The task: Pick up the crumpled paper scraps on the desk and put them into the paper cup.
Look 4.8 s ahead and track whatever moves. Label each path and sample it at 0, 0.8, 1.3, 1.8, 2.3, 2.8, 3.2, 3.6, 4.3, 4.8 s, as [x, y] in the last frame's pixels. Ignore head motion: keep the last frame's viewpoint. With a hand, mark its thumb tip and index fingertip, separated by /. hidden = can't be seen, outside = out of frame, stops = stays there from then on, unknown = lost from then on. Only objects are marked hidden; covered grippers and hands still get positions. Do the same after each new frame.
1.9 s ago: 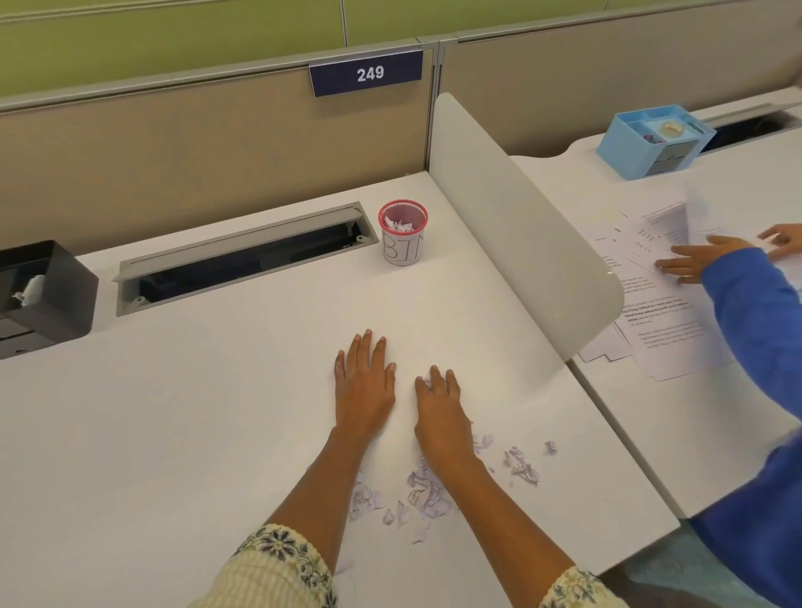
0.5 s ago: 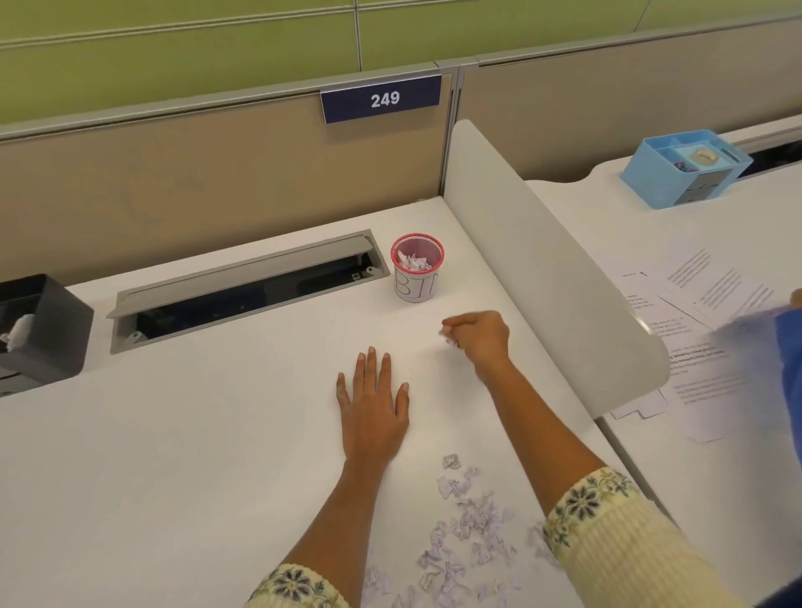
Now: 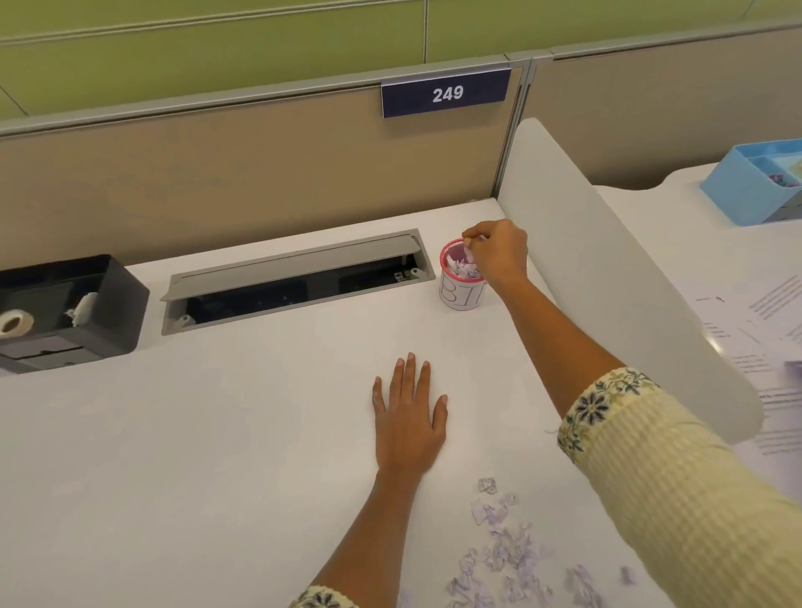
bunch of crumpled paper scraps: [394, 603] [394, 603] [394, 603] [394, 603] [381, 595] outside outside [398, 579] [409, 455] [449, 325]
bunch of crumpled paper scraps: hidden hidden hidden hidden hidden hidden hidden [408, 559] [449, 447] [477, 325]
left hand: [439, 396]/[422, 362] [437, 396]/[422, 364] [435, 415]/[424, 375] [385, 468]/[404, 437] [345, 540]/[366, 497] outside/[359, 554] [373, 601]/[379, 573] [378, 566]/[396, 564] [407, 440]/[410, 434] [447, 307]/[441, 303]
right hand: [472, 236]/[467, 235] [530, 313]/[508, 297] [488, 413]/[487, 381] [461, 474]/[458, 439] [401, 521]/[384, 485] outside/[366, 549] [410, 591]/[383, 563] [424, 560]/[407, 545] [443, 444]/[449, 448] [475, 330]/[477, 327]

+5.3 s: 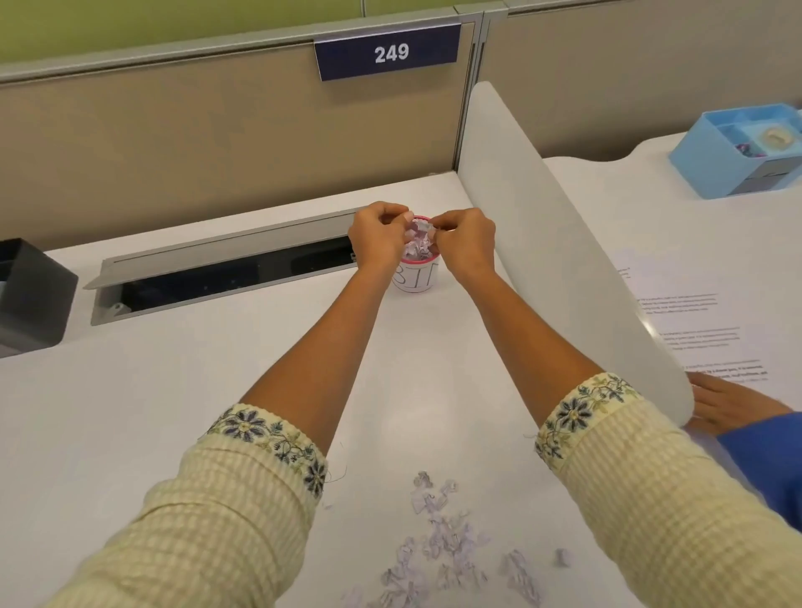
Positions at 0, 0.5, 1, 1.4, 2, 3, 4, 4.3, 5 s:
bunch of crumpled paper scraps: [450, 534] [450, 534] [450, 534] [450, 534] [450, 534] [450, 534] [404, 522] [401, 523] [410, 498]
left hand: [405, 212]/[404, 210] [384, 225]/[386, 224] [327, 343]/[327, 339] [299, 422]/[298, 391] [254, 493]/[264, 451] [240, 590]/[241, 539] [299, 558]/[289, 505] [306, 547]/[295, 496] [318, 493]/[310, 447]
right hand: [435, 229]/[434, 221] [442, 230]/[431, 220] [429, 319]/[418, 311] [391, 407]/[391, 381] [303, 521]/[300, 489] outside/[344, 605] [416, 571]/[398, 544] [418, 573]/[405, 537] [393, 505]/[397, 486]

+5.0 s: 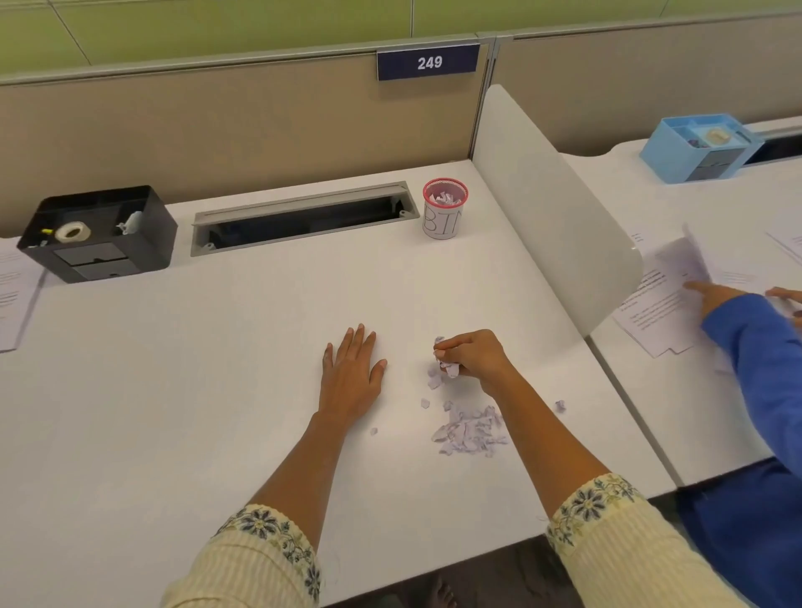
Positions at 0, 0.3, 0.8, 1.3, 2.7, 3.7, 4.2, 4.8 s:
bunch of crumpled paper scraps: [446, 364] [446, 322] [453, 239] [445, 188] hidden hidden hidden hidden
left hand: [378, 358]/[370, 331] [387, 332]/[379, 306] [398, 300]/[393, 276] [398, 294]/[393, 273] [397, 294]/[392, 272] [370, 359]/[370, 330] [357, 394]/[358, 365] [360, 441]/[351, 408]
right hand: [437, 357]/[438, 349] [437, 317]/[437, 311] [444, 228]/[445, 225] [441, 174]/[445, 176] [461, 176]/[449, 171] [446, 328]/[448, 326] [409, 379]/[419, 378] [419, 456]/[409, 449]

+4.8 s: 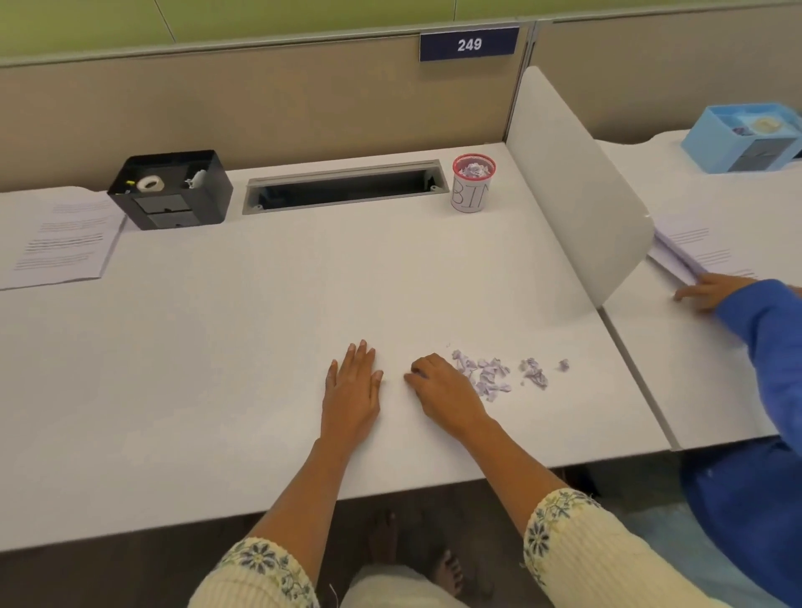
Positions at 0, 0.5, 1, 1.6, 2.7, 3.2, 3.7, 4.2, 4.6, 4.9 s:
large bunch of crumpled paper scraps: [484, 375] [484, 375] [475, 367] [459, 361] [467, 300] [474, 208] [476, 161] [472, 163] hidden hidden
left hand: [374, 372]/[369, 346] [386, 366]/[379, 339] [390, 361]/[380, 334] [400, 358]/[388, 330] [407, 296]/[396, 272] [424, 268]/[410, 247] stops
right hand: [426, 394]/[417, 387] [516, 354]/[539, 342] [462, 381]/[491, 348] [472, 381]/[458, 353] [465, 304]/[462, 299] [474, 210]/[472, 206] [479, 153]/[488, 156] [480, 145]/[472, 143] [471, 155]/[466, 155] [491, 134]/[480, 132]

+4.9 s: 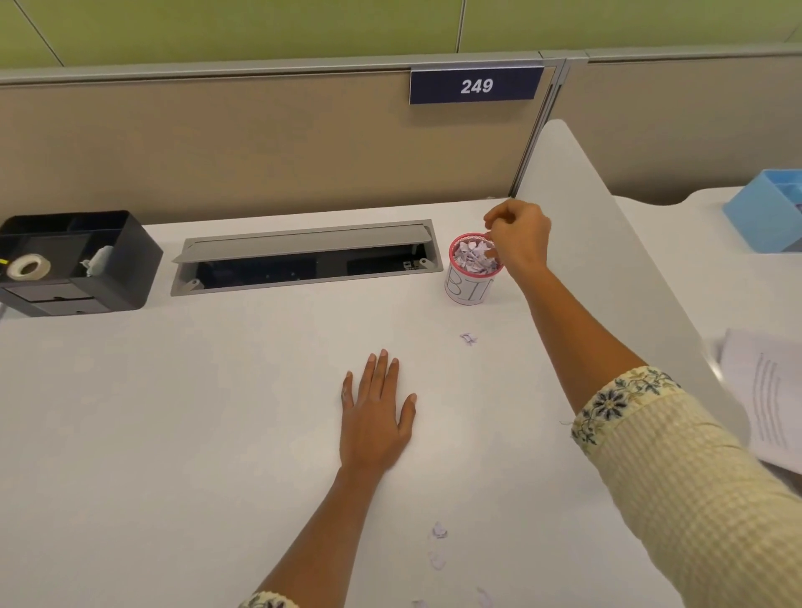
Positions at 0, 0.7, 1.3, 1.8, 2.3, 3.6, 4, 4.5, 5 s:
small bunch of crumpled paper scraps: [484, 597] [484, 597] [484, 597] [484, 597] [481, 567] [426, 539] [449, 514] [409, 501] [476, 471]
left hand: [407, 395]/[392, 360] [408, 396]/[393, 361] [399, 461]/[390, 418] [380, 524]/[376, 474] [371, 560]/[369, 505] [371, 562]/[370, 507] [365, 558]/[365, 508] [354, 538]/[352, 494] [374, 488]/[370, 448]
right hand: [503, 222]/[488, 218] [477, 391]/[468, 373] [462, 476]/[453, 455] [405, 601]/[416, 553] outside/[475, 587] outside/[422, 561] [447, 550]/[432, 536] [426, 550]/[410, 542] [476, 489]/[471, 489]

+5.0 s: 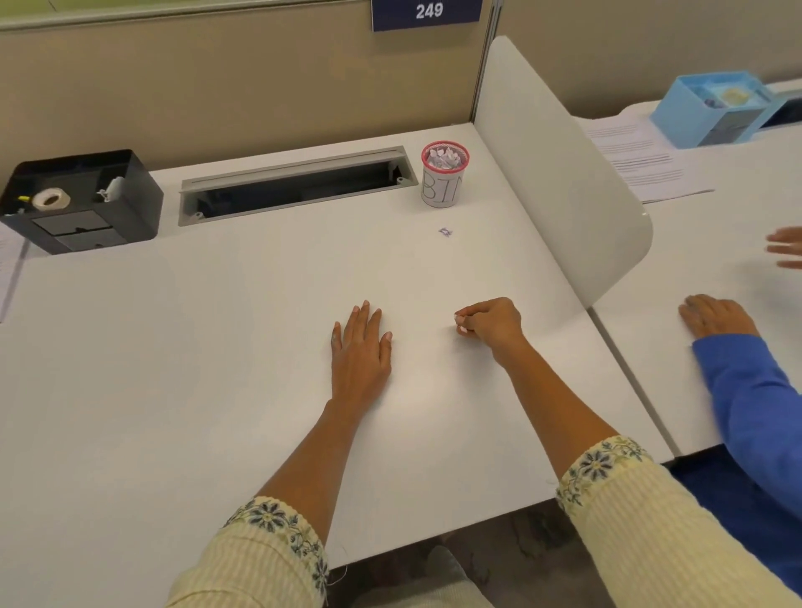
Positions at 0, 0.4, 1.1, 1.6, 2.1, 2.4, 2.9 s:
small bunch of crumpled paper scraps: [462, 326] [474, 266] [442, 147] hidden hidden hidden hidden
small crumpled paper scrap: [445, 232] [445, 232] [445, 232] [445, 232] [445, 235] [445, 237] [445, 171]
left hand: [383, 334]/[375, 310] [400, 294]/[386, 271] [407, 266]/[390, 246] stops
right hand: [463, 326]/[459, 321] [481, 265]/[471, 264] [446, 138]/[446, 141] [457, 118]/[443, 117] [446, 239]/[426, 217] [463, 252]/[446, 239] [452, 175]/[444, 172]

